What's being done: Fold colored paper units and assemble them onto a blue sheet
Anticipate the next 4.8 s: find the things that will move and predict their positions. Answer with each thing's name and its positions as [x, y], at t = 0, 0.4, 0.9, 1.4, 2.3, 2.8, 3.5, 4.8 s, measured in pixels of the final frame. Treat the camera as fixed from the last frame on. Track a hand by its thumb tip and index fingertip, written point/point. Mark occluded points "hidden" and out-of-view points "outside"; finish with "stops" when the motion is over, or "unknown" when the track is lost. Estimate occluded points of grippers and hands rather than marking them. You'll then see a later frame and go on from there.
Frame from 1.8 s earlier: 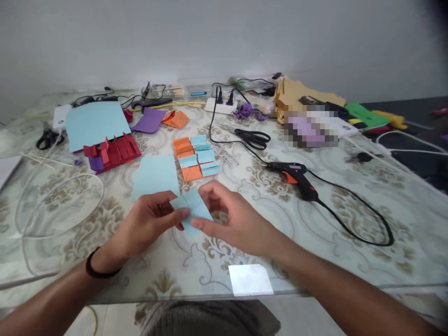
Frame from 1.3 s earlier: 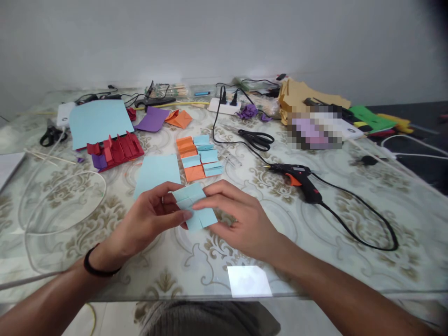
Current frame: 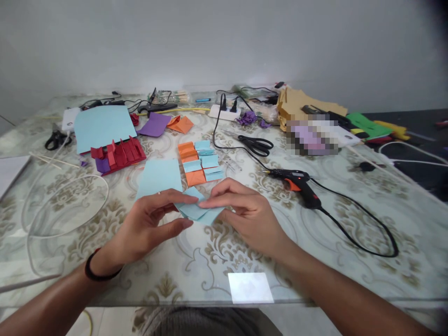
folded light blue paper: [198, 207] [199, 206] [195, 202] [198, 199] [199, 199] [200, 195] [195, 206] [194, 209]
left hand: [192, 221]/[200, 201] [182, 211]/[194, 209] [189, 219]/[187, 217] [188, 212]/[182, 216] [187, 209]/[182, 186] [182, 208]/[181, 193] [185, 215]/[180, 198] [194, 217]/[183, 234]
right hand: [214, 207]/[200, 205] [209, 210]/[200, 206] [205, 211]/[205, 212] [203, 210]/[211, 208] [204, 209]/[220, 193] [209, 203]/[218, 188] [203, 215]/[207, 200] [197, 217]/[205, 224]

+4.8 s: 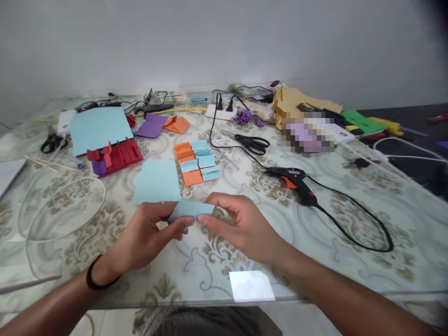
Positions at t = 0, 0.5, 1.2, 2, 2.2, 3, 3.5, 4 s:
left hand: [190, 218]/[180, 235] [190, 211]/[185, 238] [189, 218]/[180, 236] [189, 224]/[186, 237] [189, 223]/[181, 238] [192, 229]/[199, 216] [193, 224]/[191, 216] [188, 216]/[188, 217]
right hand: [192, 218]/[200, 224] [194, 215]/[199, 219] [190, 222]/[193, 220] [191, 227]/[196, 224] [191, 223]/[196, 222] [195, 218]/[199, 214] [195, 245]/[190, 210] [200, 217]/[188, 200]

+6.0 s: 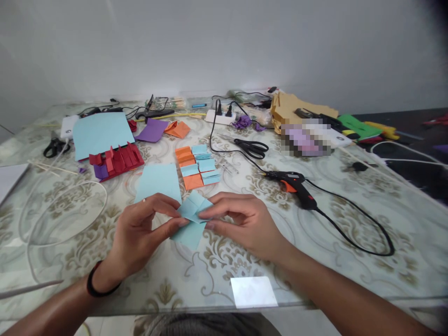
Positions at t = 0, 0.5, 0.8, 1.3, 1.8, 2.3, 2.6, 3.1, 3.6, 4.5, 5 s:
folded light blue paper: [193, 218] [194, 212] [195, 211] [194, 213] [193, 222] [194, 225] [193, 222] [194, 223] [190, 228] [194, 223] [202, 222]
left hand: [183, 220]/[180, 221] [181, 215]/[178, 214] [178, 216]/[178, 214] [181, 214]/[170, 205] [188, 220]/[188, 225] [191, 219]/[186, 236] [188, 217]/[188, 228] [187, 223]/[195, 219] [190, 228]/[202, 220] [189, 223]/[190, 231] [192, 226]/[185, 233]
right hand: [202, 224]/[197, 218] [202, 216]/[206, 204] [203, 213]/[207, 191] [206, 211]/[211, 202] [201, 222]/[195, 220] [198, 220]/[209, 232] [210, 213]/[207, 228] [202, 220]/[203, 222] [200, 226]/[201, 227] [197, 226]/[200, 228] [201, 221]/[212, 227]

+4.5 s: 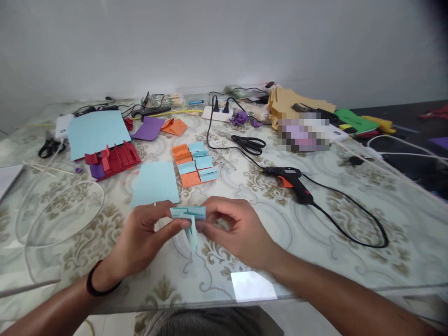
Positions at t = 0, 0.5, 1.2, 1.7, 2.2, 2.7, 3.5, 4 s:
folded light blue paper: [190, 220] [198, 219] [198, 217] [199, 225] [189, 220] [192, 211] [190, 228] [186, 214]
left hand: [186, 220]/[187, 228] [188, 223]/[182, 231] [188, 222]/[189, 219] [185, 219]/[186, 218] [180, 218]/[183, 217] [179, 221]/[178, 226] [187, 239]/[184, 236] [185, 228]/[183, 232]
right hand: [193, 223]/[197, 225] [197, 218]/[208, 224] [196, 213]/[206, 223] [195, 219]/[206, 219] [191, 240]/[193, 221] [203, 224]/[201, 217] [199, 239]/[207, 233] [197, 240]/[197, 225]

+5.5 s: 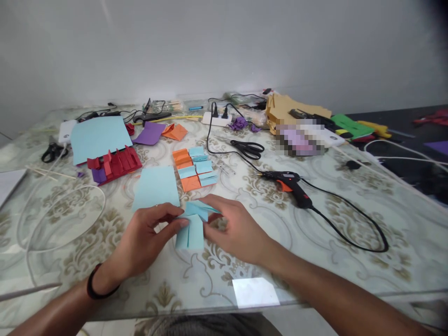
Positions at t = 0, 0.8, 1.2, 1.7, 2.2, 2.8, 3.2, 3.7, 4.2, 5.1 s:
folded light blue paper: [193, 222] [192, 224] [196, 219] [189, 209] [194, 215] [194, 220] stops
left hand: [185, 221]/[185, 222] [187, 222]/[184, 231] [190, 230]/[185, 234] [183, 219]/[184, 209] [182, 218]/[182, 211] [188, 223]/[186, 224] [184, 215]/[184, 211] [185, 214]/[181, 203] [189, 223]/[188, 207] [185, 223]/[190, 214]
right hand: [198, 224]/[190, 218] [193, 237]/[186, 218] [190, 223]/[195, 226] [199, 206]/[196, 211] [201, 209]/[198, 208] [202, 214]/[204, 213] [202, 220]/[191, 205] [203, 221]/[192, 216] [196, 219]/[193, 220] [205, 221]/[191, 214]

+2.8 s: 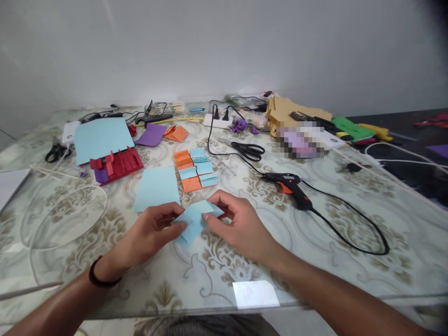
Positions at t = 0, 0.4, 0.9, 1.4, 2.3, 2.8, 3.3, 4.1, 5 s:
folded light blue paper: [195, 220] [193, 221] [191, 221] [192, 223] [193, 221] [196, 231] [196, 237] [185, 216] [190, 247]
left hand: [189, 223]/[187, 224] [185, 215]/[185, 211] [186, 214]/[182, 203] [190, 224]/[189, 207] [186, 223]/[191, 215] [188, 221]/[195, 223] [187, 223]/[198, 225] [179, 211]/[174, 208] [184, 240]/[181, 236]
right hand: [202, 215]/[205, 214] [203, 220]/[192, 206] [204, 222]/[193, 217] [197, 219]/[194, 220] [206, 221]/[192, 214] [193, 226]/[190, 217] [206, 223]/[189, 218] [188, 210]/[197, 197] [194, 234]/[200, 230]

